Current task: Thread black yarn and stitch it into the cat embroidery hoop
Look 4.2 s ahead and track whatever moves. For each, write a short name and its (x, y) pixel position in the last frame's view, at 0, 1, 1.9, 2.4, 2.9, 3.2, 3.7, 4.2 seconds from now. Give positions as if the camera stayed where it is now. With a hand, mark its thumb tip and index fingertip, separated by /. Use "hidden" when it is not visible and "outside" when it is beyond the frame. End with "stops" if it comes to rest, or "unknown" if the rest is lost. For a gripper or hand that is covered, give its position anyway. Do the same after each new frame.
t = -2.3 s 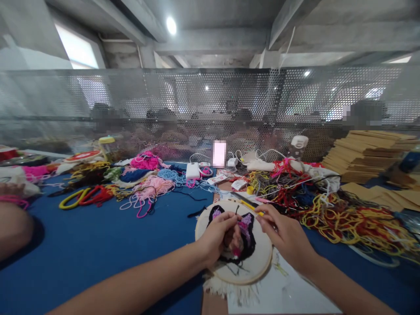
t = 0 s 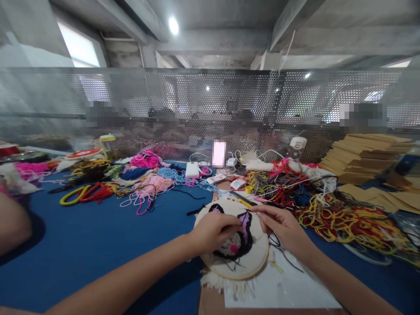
black yarn strand: (244, 215) (243, 215) (242, 216) (244, 216) (245, 216) (244, 216) (244, 216) (235, 213)
left hand: (240, 226)/(244, 233) (229, 222)/(234, 223) (228, 218)/(234, 216) (231, 227)/(240, 224) (231, 233)/(238, 233) (230, 224)/(239, 222) (231, 235)/(238, 237) (227, 210)/(233, 210)
right hand: (258, 213)/(247, 212) (258, 217)/(248, 218) (255, 223)/(247, 222) (256, 218)/(248, 218) (256, 217)/(247, 217) (252, 224)/(244, 225) (255, 219)/(246, 221) (253, 223)/(244, 223)

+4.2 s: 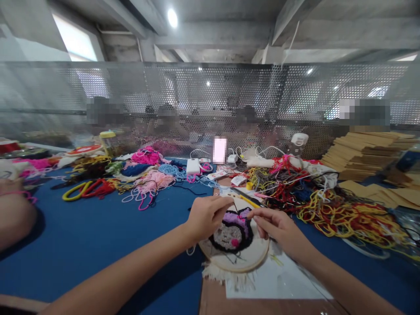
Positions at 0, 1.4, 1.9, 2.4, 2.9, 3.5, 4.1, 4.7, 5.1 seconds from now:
black yarn strand: (236, 208) (249, 185) (218, 139) (223, 123) (228, 129) (233, 124) stops
left hand: (228, 205)/(234, 205) (243, 207)/(243, 213) (218, 140)/(221, 146) (227, 125)/(231, 129) (231, 125)/(233, 129) (234, 122)/(236, 123) (233, 122)/(234, 126) stops
right hand: (254, 218)/(245, 218) (253, 174)/(249, 177) (246, 129)/(245, 129) (231, 130)/(232, 134) (235, 129)/(238, 134) (239, 128)/(236, 128) (238, 128)/(234, 129) (236, 131)/(233, 130) (236, 131)/(233, 132)

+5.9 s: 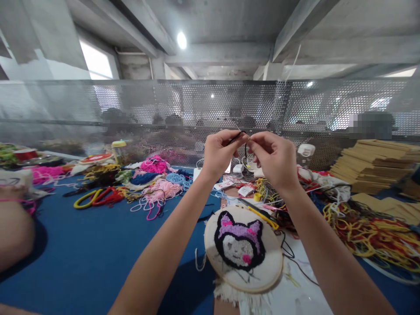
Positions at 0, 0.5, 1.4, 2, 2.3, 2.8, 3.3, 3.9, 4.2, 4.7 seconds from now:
black yarn strand: (243, 136) (241, 137) (212, 124) (194, 121) (195, 121) (196, 121) (189, 117) (195, 119) (193, 119) (192, 118)
left hand: (251, 138)/(248, 139) (244, 133)/(245, 135) (212, 118)/(216, 121) (194, 112)/(198, 119) (195, 113)/(199, 117) (196, 114)/(198, 117) (199, 111)/(202, 117) (207, 117)/(209, 118) (205, 117)/(208, 117) (203, 114)/(207, 115)
right hand: (250, 142)/(247, 145) (248, 143)/(246, 147) (245, 153)/(245, 157) (246, 157)/(247, 161) (247, 157)/(248, 161) (244, 156)/(244, 159) (246, 152)/(241, 154) stops

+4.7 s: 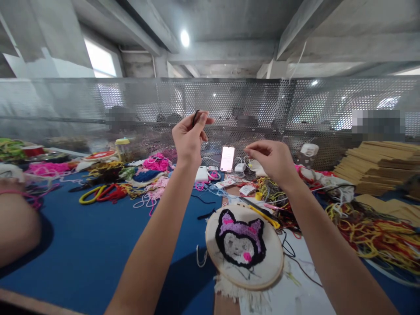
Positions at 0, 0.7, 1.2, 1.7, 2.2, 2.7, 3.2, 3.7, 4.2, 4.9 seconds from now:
black yarn strand: (196, 116) (195, 117) (193, 114) (226, 131) (232, 133) (233, 131) (236, 133) (241, 138) (240, 134) (240, 135)
left hand: (207, 112)/(211, 113) (207, 114)/(211, 113) (206, 111)/(209, 111) (240, 132)/(241, 132) (246, 139)/(246, 139) (247, 131)/(246, 137) (249, 132)/(245, 143) (247, 130)/(243, 139) stops
right hand: (249, 151)/(244, 152) (249, 153)/(245, 155) (250, 151)/(246, 154) (250, 151)/(243, 151) (249, 149)/(244, 151) (251, 146)/(245, 146) (254, 144)/(248, 145) (257, 144)/(250, 145) (250, 144)/(248, 143) (252, 146)/(249, 144)

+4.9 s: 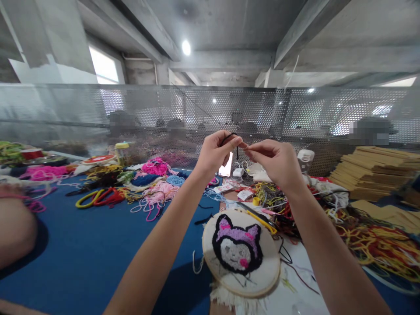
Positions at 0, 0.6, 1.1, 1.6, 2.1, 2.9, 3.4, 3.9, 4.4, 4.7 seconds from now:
left hand: (243, 138)/(239, 146) (245, 137)/(241, 146) (240, 134)/(235, 144) (242, 136)/(237, 144) (242, 136)/(238, 144) (244, 136)/(240, 143) (244, 137)/(240, 144) (243, 138)/(240, 143) (243, 138)/(240, 146) (253, 144)/(244, 153)

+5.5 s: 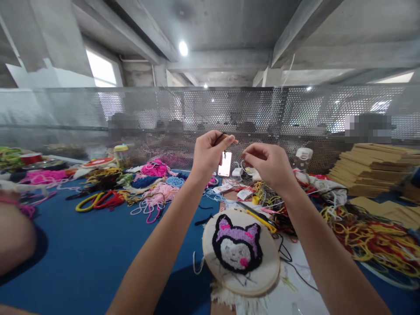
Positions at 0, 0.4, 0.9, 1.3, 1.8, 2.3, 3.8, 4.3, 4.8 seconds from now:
black yarn strand: (222, 138) (227, 140) (231, 144) (207, 138) (231, 154) (245, 151) (244, 143) stops
left hand: (234, 136)/(230, 145) (242, 142)/(236, 149) (243, 145)/(238, 153) (216, 133)/(219, 138) (238, 146)/(243, 150) (243, 142)/(253, 147) (244, 149)/(246, 158) (246, 154)/(254, 149) (247, 150)/(253, 150)
right hand: (244, 155)/(244, 160) (247, 153)/(244, 158) (244, 154)/(241, 157) (245, 163)/(245, 167) (246, 163)/(244, 158) (252, 155)/(248, 157) (253, 153)/(250, 147) (256, 153)/(244, 140) (257, 155)/(257, 158)

